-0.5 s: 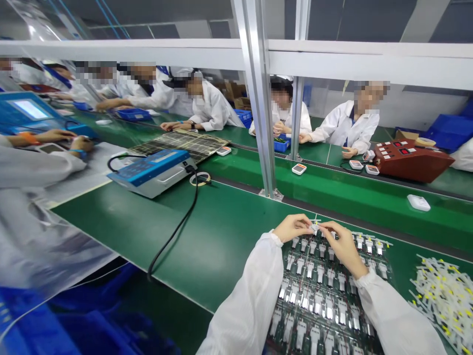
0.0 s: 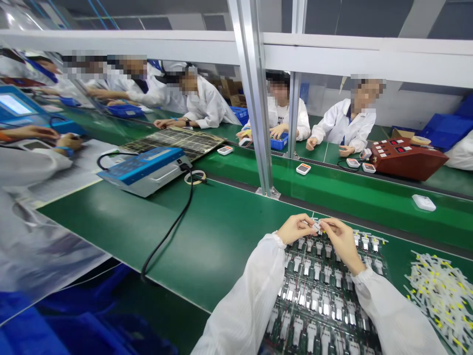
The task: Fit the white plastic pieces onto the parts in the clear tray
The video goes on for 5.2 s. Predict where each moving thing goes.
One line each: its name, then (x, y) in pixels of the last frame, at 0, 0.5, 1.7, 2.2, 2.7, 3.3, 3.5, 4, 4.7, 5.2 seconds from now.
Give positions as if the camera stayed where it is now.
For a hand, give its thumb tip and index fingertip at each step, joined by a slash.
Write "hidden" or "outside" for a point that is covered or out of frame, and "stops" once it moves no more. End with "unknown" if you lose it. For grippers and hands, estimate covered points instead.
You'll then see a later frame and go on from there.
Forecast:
white plastic piece with yellow tab: (317, 224) (318, 225) (303, 217) (300, 213) stops
white plastic piece with yellow tab: hidden hidden hidden hidden hidden hidden (411, 282) (412, 266) (402, 264) (404, 267)
small white-topped electronic part: (315, 228) (317, 229) (299, 223) (296, 223) (299, 219) stops
left hand: (317, 232)/(313, 226) (319, 232)/(315, 227) (300, 221)/(297, 221) (298, 222)/(295, 219) (296, 225)/(294, 216) (294, 217)/(294, 210) (303, 213)/(304, 205) (382, 274)/(379, 265) (382, 277)/(379, 265) (383, 275)/(384, 266)

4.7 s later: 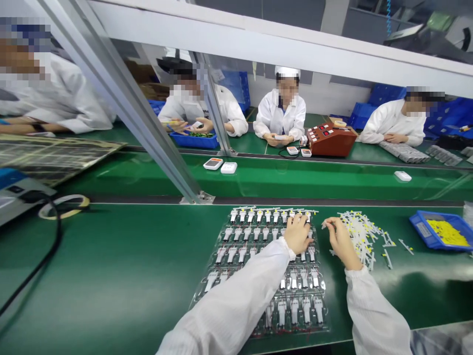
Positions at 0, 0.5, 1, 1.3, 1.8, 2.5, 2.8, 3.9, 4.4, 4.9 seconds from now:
white plastic piece with yellow tab: (324, 225) (324, 226) (316, 230) (314, 230) stops
left hand: (314, 241)/(311, 232) (314, 239)/(313, 232) (314, 237)/(313, 234) (314, 238)/(313, 233) (314, 238)/(312, 233) (314, 238)/(312, 234) (314, 237)/(312, 234) (311, 235)/(312, 225) (300, 237)/(302, 230) (301, 239)/(298, 228)
right hand: (328, 223)/(326, 223) (328, 222)/(326, 220) (319, 229)/(322, 227) (316, 230)/(320, 228) (315, 229)/(320, 227) (314, 230)/(320, 229) (314, 231)/(319, 229) (316, 230)/(314, 228) stops

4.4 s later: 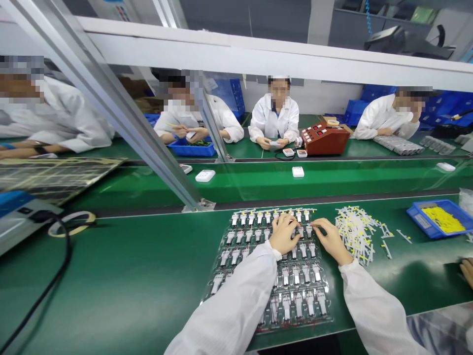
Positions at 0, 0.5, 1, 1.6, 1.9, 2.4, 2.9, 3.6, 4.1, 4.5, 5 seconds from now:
white plastic piece with yellow tab: hidden hidden hidden hidden hidden (332, 227) (312, 224) stops
left hand: (300, 235)/(301, 228) (301, 236)/(298, 226) (301, 236)/(299, 227) (303, 237)/(300, 229) (303, 237)/(301, 230) (304, 238)/(303, 229) (305, 236)/(306, 226) (308, 240)/(312, 232) (308, 241)/(312, 233) (308, 240)/(312, 233) (306, 237)/(311, 231)
right hand: (315, 228)/(310, 225) (315, 227)/(309, 225) (315, 226)/(314, 223) (321, 222)/(318, 219) (338, 219)/(335, 216) (333, 227)/(330, 229) (318, 229)/(313, 226) (316, 228)/(312, 228) stops

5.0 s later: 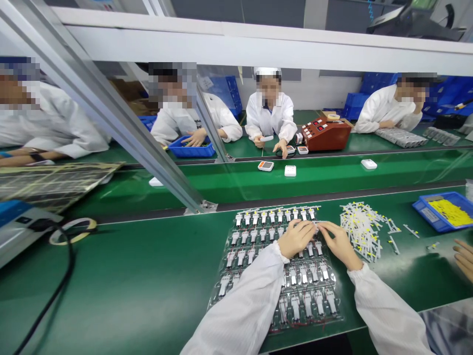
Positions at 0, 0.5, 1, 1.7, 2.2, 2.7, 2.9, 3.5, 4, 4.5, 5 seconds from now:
white plastic piece with yellow tab: (317, 224) (311, 225) (310, 225) (307, 222) (308, 223) (308, 223) (308, 223) (308, 223) hidden hidden hidden
white plastic piece with yellow tab: hidden hidden hidden hidden hidden hidden (345, 220) (334, 218) (324, 219) (314, 226) (310, 226)
left hand: (312, 235)/(317, 230) (302, 227)/(308, 226) (300, 231)/(306, 228) (296, 229)/(295, 231) (301, 235)/(297, 229) (302, 234)/(298, 226) (303, 235)/(301, 230) (306, 240)/(308, 231) (306, 239)/(310, 229) (306, 238)/(306, 234) (306, 238)/(307, 235)
right hand: (322, 228)/(315, 226) (318, 232)/(313, 229) (318, 230)/(315, 230) (312, 224)/(310, 222) (342, 214)/(339, 212) (341, 219)/(344, 222) (345, 221)/(344, 223) (335, 219)/(336, 220) (324, 221)/(325, 218) (318, 226)/(318, 220) (315, 230)/(311, 219)

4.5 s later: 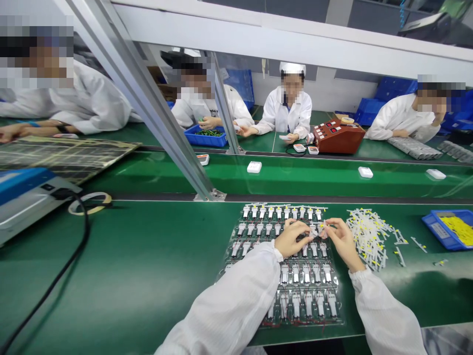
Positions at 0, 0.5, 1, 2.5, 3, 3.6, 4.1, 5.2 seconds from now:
white plastic piece with yellow tab: (321, 228) (318, 228) (318, 228) (316, 226) (315, 226) (315, 227) (313, 227) (312, 223)
small white-topped electronic part: (313, 232) (314, 231) (314, 232) (312, 230) (313, 231) (313, 231) (311, 231) (304, 228)
left hand: (313, 239)/(313, 234) (313, 238)/(313, 236) (313, 238)/(313, 235) (312, 233)/(313, 230) (313, 234)/(312, 235) (313, 235)/(312, 236) (313, 235)/(313, 232) (305, 230)/(301, 224)
right hand: (326, 228)/(327, 222) (323, 232)/(320, 220) (321, 233)/(320, 222) (323, 228)/(321, 221) (322, 230)/(319, 228) (320, 230)/(318, 231) (319, 230)/(315, 229) (324, 229)/(320, 228)

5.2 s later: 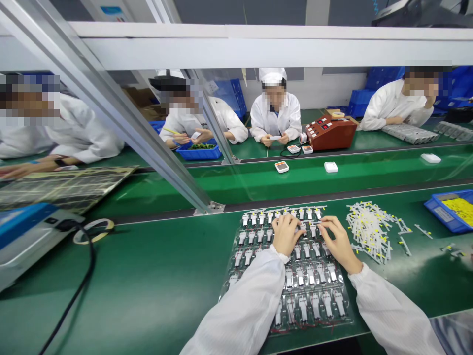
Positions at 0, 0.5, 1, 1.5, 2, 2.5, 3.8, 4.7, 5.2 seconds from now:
white plastic piece with yellow tab: hidden hidden hidden (347, 245) (347, 245) (349, 244) (307, 220) (299, 227) (299, 228)
left hand: (305, 231)/(301, 225) (305, 231)/(305, 229) (294, 222)/(292, 229) (297, 238)/(296, 229) (298, 238)/(295, 230) (299, 238)/(295, 229) (300, 235)/(299, 228) stops
right hand: (322, 228)/(319, 227) (323, 228)/(319, 227) (335, 222)/(331, 222) (342, 219)/(337, 220) (349, 230)/(348, 234) (354, 246)/(351, 245) (308, 222)/(311, 222) (303, 228)/(307, 226) (303, 229)/(308, 227)

